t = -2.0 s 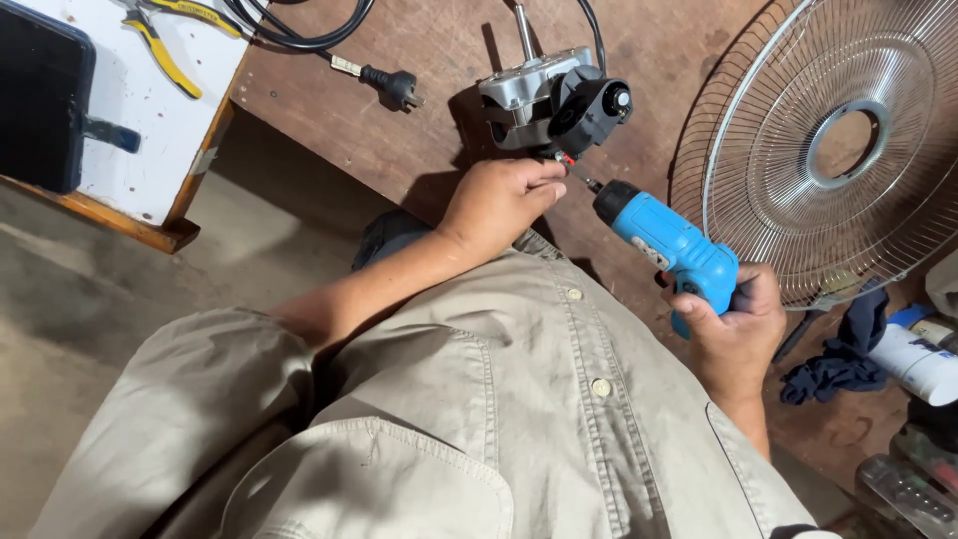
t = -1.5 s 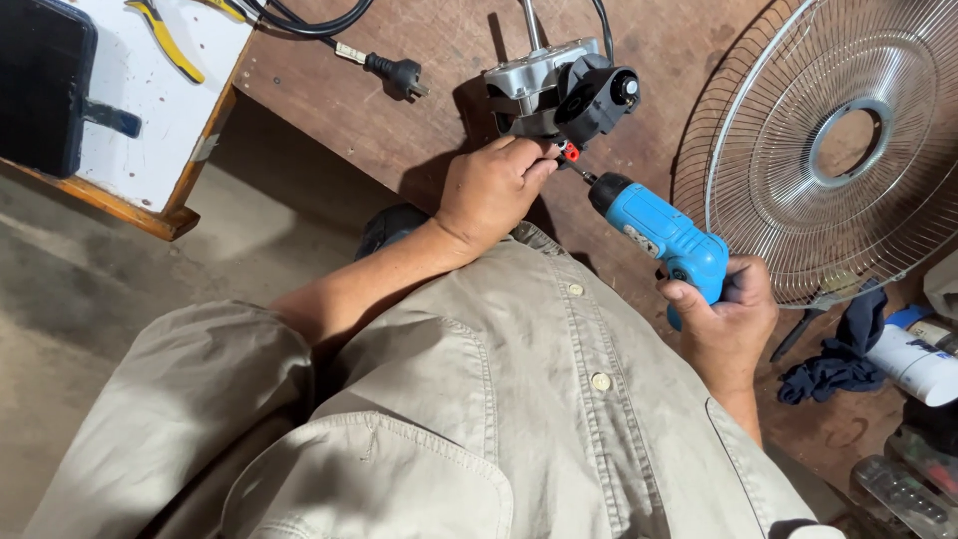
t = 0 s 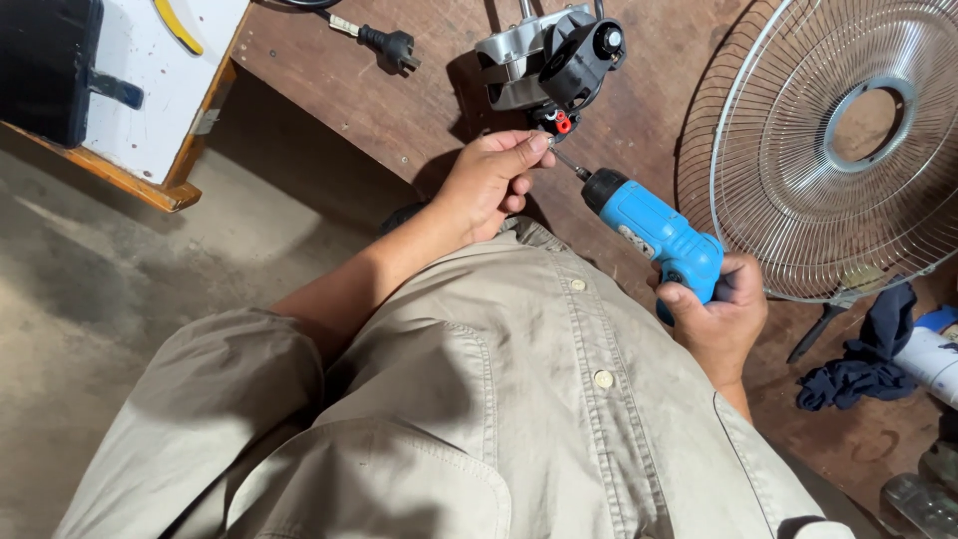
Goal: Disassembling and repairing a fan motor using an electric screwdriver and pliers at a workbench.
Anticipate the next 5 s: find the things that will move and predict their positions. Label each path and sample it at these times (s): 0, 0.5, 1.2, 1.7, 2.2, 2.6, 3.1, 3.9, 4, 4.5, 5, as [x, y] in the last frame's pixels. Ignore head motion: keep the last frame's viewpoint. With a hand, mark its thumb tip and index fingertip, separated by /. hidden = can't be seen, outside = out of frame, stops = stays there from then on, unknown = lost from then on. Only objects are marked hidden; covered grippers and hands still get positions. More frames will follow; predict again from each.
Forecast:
blue electric screwdriver: [659, 234] [669, 242] [672, 242] [673, 225] [689, 200] [693, 189] [683, 153] [682, 150] [679, 148] [662, 135] [655, 237]
left hand: [544, 137]/[549, 141] [549, 140]/[552, 149] [579, 130]/[578, 142] [566, 140]/[581, 135] [564, 145]/[583, 135] [553, 148]/[558, 150] [563, 136]/[561, 160] [559, 128]/[564, 149] [550, 131]/[570, 142] [564, 124]/[560, 142] [550, 113]/[543, 121]
right hand: [659, 287]/[699, 269] [654, 297]/[705, 277] [663, 314]/[730, 298] [682, 293]/[743, 294] [709, 267]/[767, 260] [709, 261]/[785, 246] [707, 220]/[787, 193] [698, 211]/[798, 197] [691, 214]/[797, 187] [690, 201]/[774, 185] [674, 242]/[684, 239]

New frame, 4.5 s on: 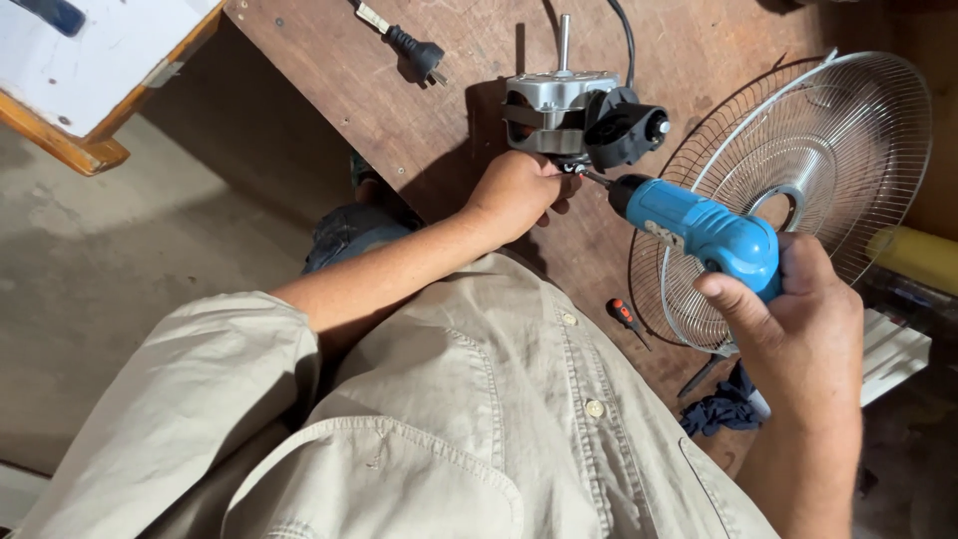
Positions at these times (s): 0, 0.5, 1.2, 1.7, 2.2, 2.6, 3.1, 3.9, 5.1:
blue electric screwdriver: [699, 229] [653, 304] [778, 393] [778, 393] [778, 393] [778, 393] [778, 393] [778, 393] [693, 314]
silver fan motor with black bracket: [573, 117] [568, 119] [573, 113] [568, 114] [570, 111] [580, 118] [587, 119] [625, 132] [605, 131]
left hand: [577, 180]/[571, 196] [565, 166]/[552, 170] [548, 159]/[530, 150] [557, 160]/[541, 171] [533, 161]/[527, 165] [547, 52]/[519, 25] [593, 149]/[594, 76] [605, 128]/[601, 92] [552, 158]/[559, 92]
right hand: [704, 286]/[759, 281] [638, 298]/[642, 295] [601, 196]/[599, 177] [591, 148]/[574, 154] [560, 183]/[574, 163] [565, 183]/[577, 164] [596, 128]/[581, 143] [706, 138]/[675, 124] [592, 314]/[592, 309]

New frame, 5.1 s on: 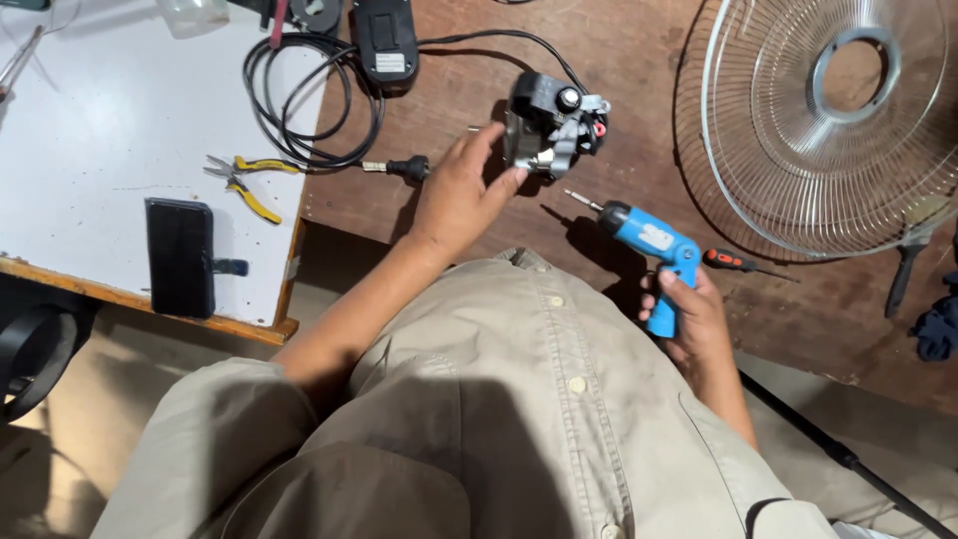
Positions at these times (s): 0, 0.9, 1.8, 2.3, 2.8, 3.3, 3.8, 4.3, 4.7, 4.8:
blue electric screwdriver: [656, 241] [784, 254] [796, 235] [797, 226] [806, 228] [782, 221] [800, 220] [784, 215] [791, 217] [798, 220]
left hand: [520, 175]/[500, 126] [561, 125]/[536, 121] [557, 124]/[531, 102] [557, 124]/[535, 101] [561, 121]/[533, 97] [563, 115]/[530, 93] [560, 115]/[526, 90] [562, 119]/[533, 99] [562, 118]/[530, 96] [554, 129]/[531, 93]
right hand: [659, 273]/[663, 268] [656, 230]/[652, 208] [659, 223]/[655, 202] [659, 221]/[658, 199] [665, 225]/[650, 196] [648, 214]/[648, 196] [677, 220]/[667, 183] [647, 215]/[655, 177] [651, 213]/[661, 172] [652, 216]/[664, 175]

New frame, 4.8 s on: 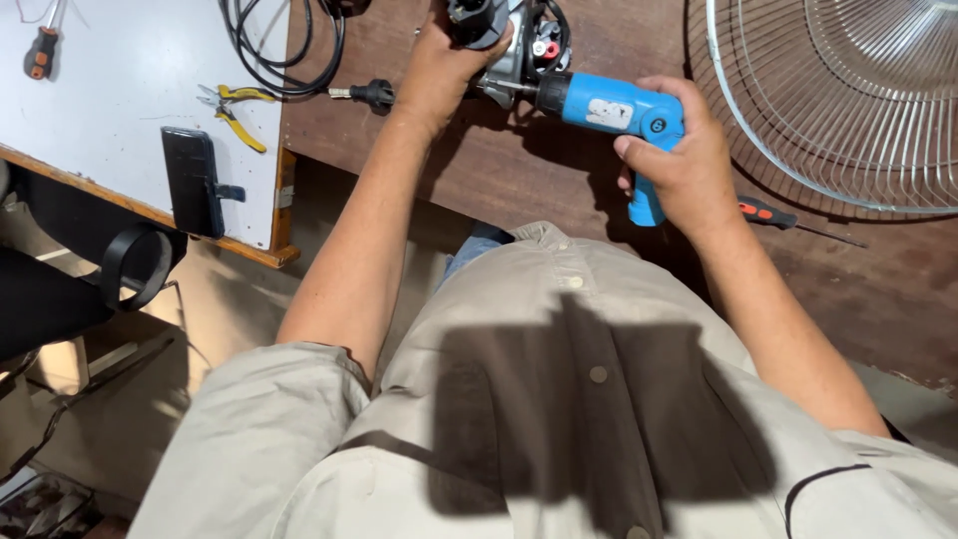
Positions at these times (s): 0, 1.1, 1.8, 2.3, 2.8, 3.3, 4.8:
blue electric screwdriver: [618, 111] [634, 132] [631, 140] [637, 137] [635, 137] [636, 138] [665, 198]
silver fan motor with black bracket: [512, 51] [507, 35] stops
left hand: [510, 36]/outside [476, 88]/[478, 77] [472, 90]/[473, 75] [472, 92]/[476, 75] [472, 93]/[476, 78] [470, 91]/[471, 76] [483, 79]/[480, 91]
right hand: [618, 143]/[638, 88] [626, 161]/[656, 107] [619, 169]/[652, 114] [625, 170]/[655, 115] [625, 171]/[655, 113] [624, 169]/[654, 109] [666, 228]/[683, 175]

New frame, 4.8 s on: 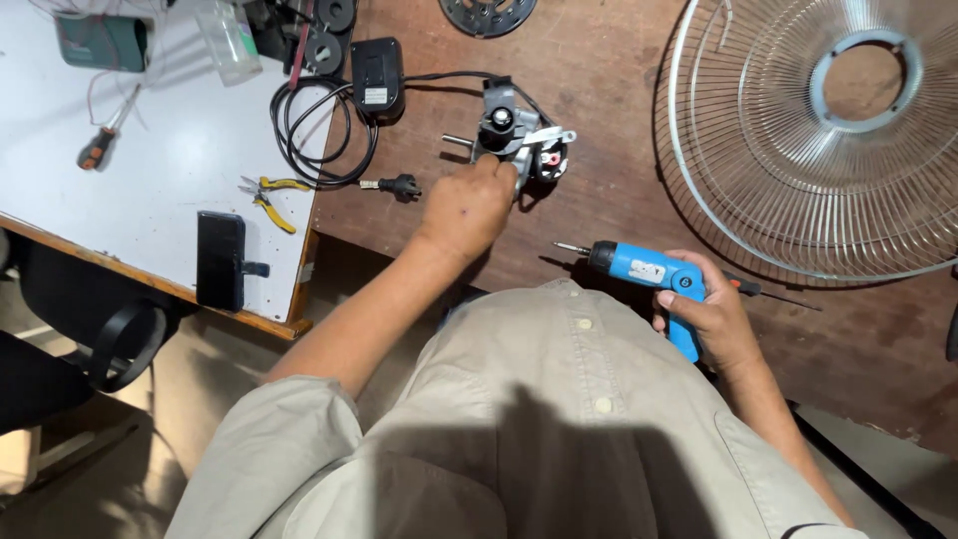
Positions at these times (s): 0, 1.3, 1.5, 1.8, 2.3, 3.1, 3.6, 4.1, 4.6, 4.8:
blue electric screwdriver: [653, 273] [632, 286] [625, 283] [632, 272] [684, 217] [632, 204] [612, 176] [614, 170] [613, 180] [615, 193]
silver fan motor with black bracket: [516, 145] [510, 144] [510, 144] [510, 144] [521, 151] [511, 183] [496, 172] [497, 181] [499, 189] [503, 200]
left hand: [500, 178]/[498, 187] outside outside outside [522, 131]/[519, 107] [488, 190]/[489, 164] [472, 154]/[482, 140] [483, 156]/[483, 147] [485, 165]/[483, 161] [487, 177]/[485, 170]
right hand: [657, 298]/[666, 253] [636, 307]/[650, 280] [625, 305]/[643, 279] [628, 293]/[650, 266] [679, 245]/[707, 212] [639, 229]/[645, 191] [625, 198]/[622, 166] [624, 197]/[622, 159] [620, 205]/[623, 165] [624, 219]/[623, 179]

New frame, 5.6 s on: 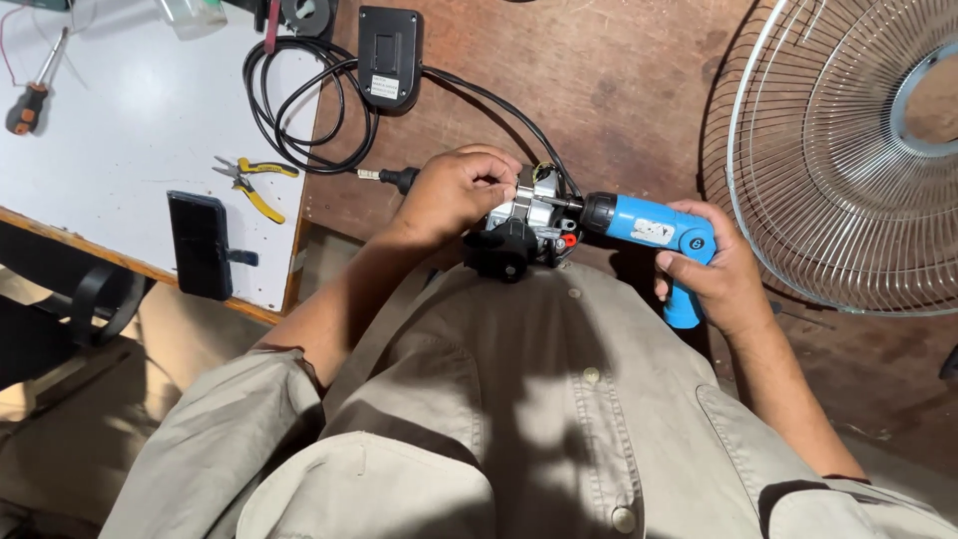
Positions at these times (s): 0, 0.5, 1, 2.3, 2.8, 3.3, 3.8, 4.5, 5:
blue electric screwdriver: [656, 228] [658, 229] [658, 228] [681, 237] [688, 245] [698, 249] [695, 261] stops
left hand: [511, 192]/[513, 186] [512, 195]/[514, 187] [510, 193]/[515, 186] [511, 159]/[523, 156] [538, 189]/[534, 193] outside outside [528, 175]/[494, 200] [516, 202]/[491, 180]
right hand: [656, 263]/[669, 209] [658, 263]/[674, 208] [657, 263]/[673, 207] [682, 274]/[697, 220] [686, 281]/[703, 230] [695, 283]/[714, 235] [690, 295]/[710, 246] stops

